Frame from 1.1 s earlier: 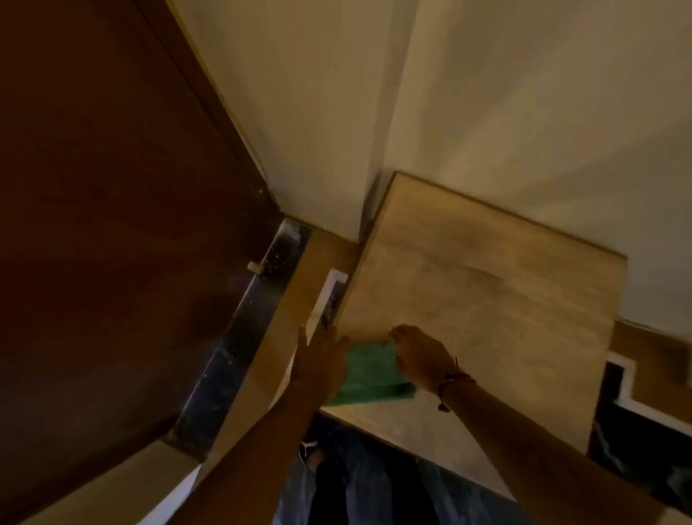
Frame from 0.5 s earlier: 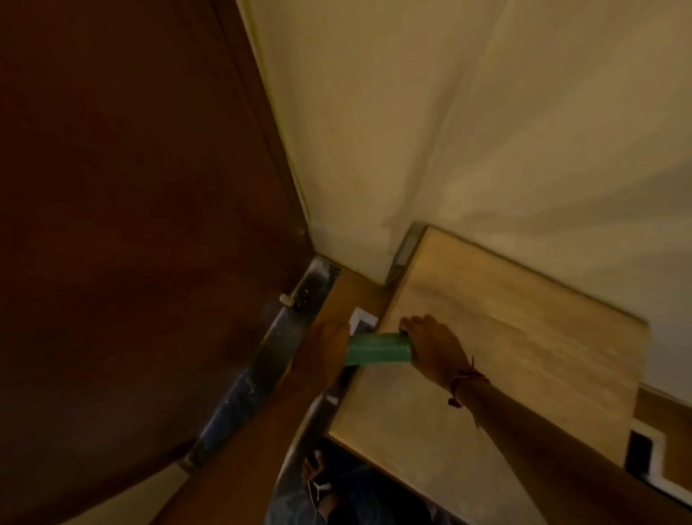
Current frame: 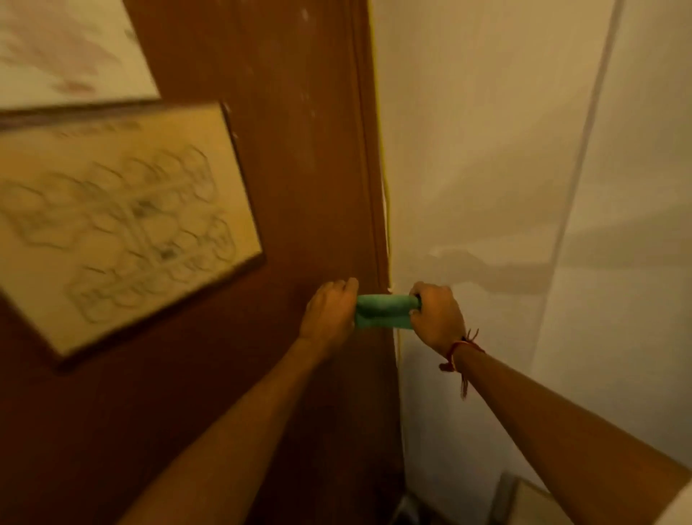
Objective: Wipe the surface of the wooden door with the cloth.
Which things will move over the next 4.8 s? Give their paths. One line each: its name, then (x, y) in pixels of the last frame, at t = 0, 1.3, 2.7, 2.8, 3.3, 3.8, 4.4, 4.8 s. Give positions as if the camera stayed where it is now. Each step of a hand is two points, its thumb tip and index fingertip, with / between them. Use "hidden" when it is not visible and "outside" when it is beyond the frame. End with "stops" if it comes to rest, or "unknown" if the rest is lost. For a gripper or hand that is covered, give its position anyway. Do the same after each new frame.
green cloth: (385, 311) (306, 163) (313, 73) (309, 99) (299, 88) (288, 61) (270, 51) (293, 52)
left hand: (353, 309)/(354, 295) (232, 112)/(174, 36) (209, 88)/outside (210, 90)/outside (209, 85)/outside (193, 86)/outside (174, 74)/outside (167, 71)/outside
right hand: (418, 311)/(412, 306) (299, 151)/(330, 131) (303, 54)/(331, 29) (297, 85)/(322, 48) (284, 82)/(303, 35) (274, 50)/(297, 0) (250, 40)/outside (276, 41)/outside

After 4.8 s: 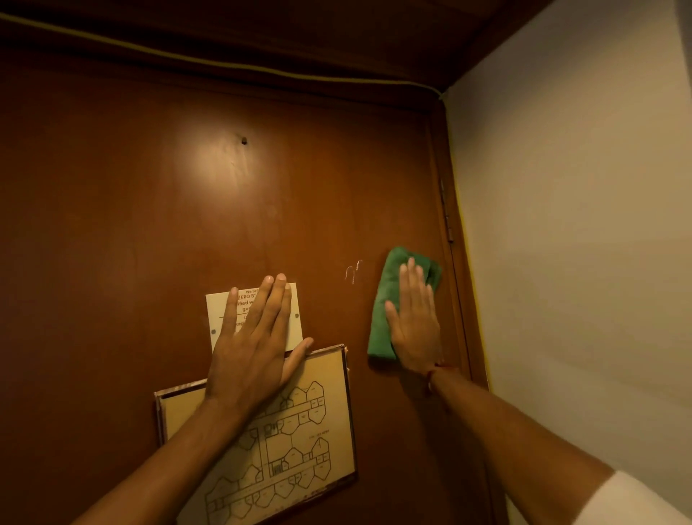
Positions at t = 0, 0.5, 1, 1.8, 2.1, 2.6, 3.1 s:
green cloth: (401, 305) (399, 343) (378, 300) (426, 347) (423, 334) (428, 322) outside
left hand: (311, 340)/(283, 287) (311, 331)/(284, 277) (321, 328)/(290, 276) (333, 329)/(303, 276) (348, 319)/(322, 272) (411, 329)/(406, 314) outside
right hand: (389, 300)/(406, 267) (387, 340)/(398, 302) (365, 299)/(374, 261) (422, 338)/(448, 325) (421, 317)/(450, 314) (433, 324)/(461, 295) outside

